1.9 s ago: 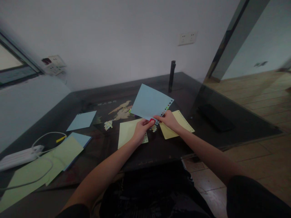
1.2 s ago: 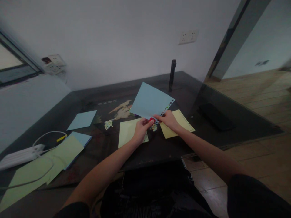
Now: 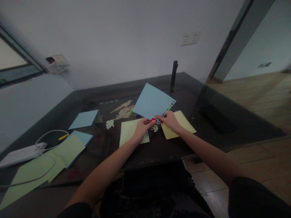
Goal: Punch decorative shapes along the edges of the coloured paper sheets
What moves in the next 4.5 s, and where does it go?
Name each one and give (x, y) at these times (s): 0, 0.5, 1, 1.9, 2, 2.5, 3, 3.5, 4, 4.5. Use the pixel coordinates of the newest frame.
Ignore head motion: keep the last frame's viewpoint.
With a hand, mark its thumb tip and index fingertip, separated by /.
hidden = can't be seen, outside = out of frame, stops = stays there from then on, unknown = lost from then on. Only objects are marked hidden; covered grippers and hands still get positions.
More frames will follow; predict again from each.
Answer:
light blue paper sheet with punched edge: (154, 102) (155, 102) (159, 97) (159, 97) (159, 98) (158, 97) (158, 98) (158, 97) (164, 94) (181, 85)
red craft paper punch: (154, 121) (154, 122) (155, 125) (151, 125) (151, 125) (152, 123) (152, 122) (150, 120) (150, 120) (154, 110)
left hand: (156, 121)/(156, 119) (156, 122)/(156, 120) (157, 130)/(157, 124) (149, 130)/(157, 121) (149, 130)/(157, 120) (152, 127)/(154, 122) (155, 124)/(155, 119) (148, 115)/(153, 117) (148, 115)/(152, 115) (156, 114)/(155, 111)
right hand: (155, 116)/(157, 118) (156, 116)/(158, 117) (159, 112)/(162, 115) (159, 112)/(162, 115) (159, 112)/(162, 115) (159, 112)/(161, 115) (158, 112)/(161, 114) (159, 112)/(162, 114) (163, 108)/(165, 112) (175, 99)/(175, 102)

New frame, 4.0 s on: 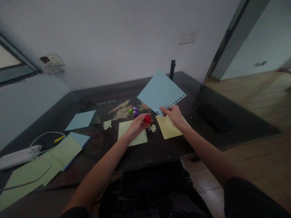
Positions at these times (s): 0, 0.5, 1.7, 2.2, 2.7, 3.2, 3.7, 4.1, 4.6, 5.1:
light blue paper sheet with punched edge: (161, 93) (178, 84) (177, 87) (183, 84) (182, 85) (180, 85) (158, 100) (154, 108) (172, 114) (174, 123)
red craft paper punch: (148, 120) (151, 110) (151, 104) (153, 100) (161, 96) (161, 100) stops
left hand: (145, 115)/(149, 115) (154, 114)/(152, 111) (151, 106)/(151, 103) (155, 101)/(153, 99) (163, 98)/(163, 96) (160, 98)/(161, 97) (145, 96)/(146, 99) (144, 111)/(143, 111) (159, 117)/(156, 111) (164, 127)/(160, 122)
right hand: (160, 108)/(162, 112) (172, 99)/(172, 101) (173, 99)/(173, 100) (177, 97)/(178, 97) (177, 97)/(178, 97) (176, 98)/(176, 98) (164, 109)/(165, 111) (163, 108)/(162, 107) (178, 106)/(178, 101) (179, 115)/(179, 110)

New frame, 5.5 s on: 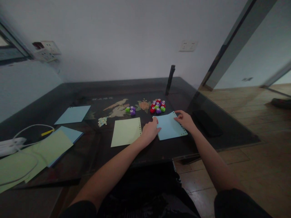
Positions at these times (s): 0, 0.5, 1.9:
left hand: (160, 129)/(157, 123) (160, 129)/(158, 124) (127, 125)/(126, 118)
right hand: (175, 119)/(175, 113) (175, 118)/(174, 113) (138, 122)/(137, 116)

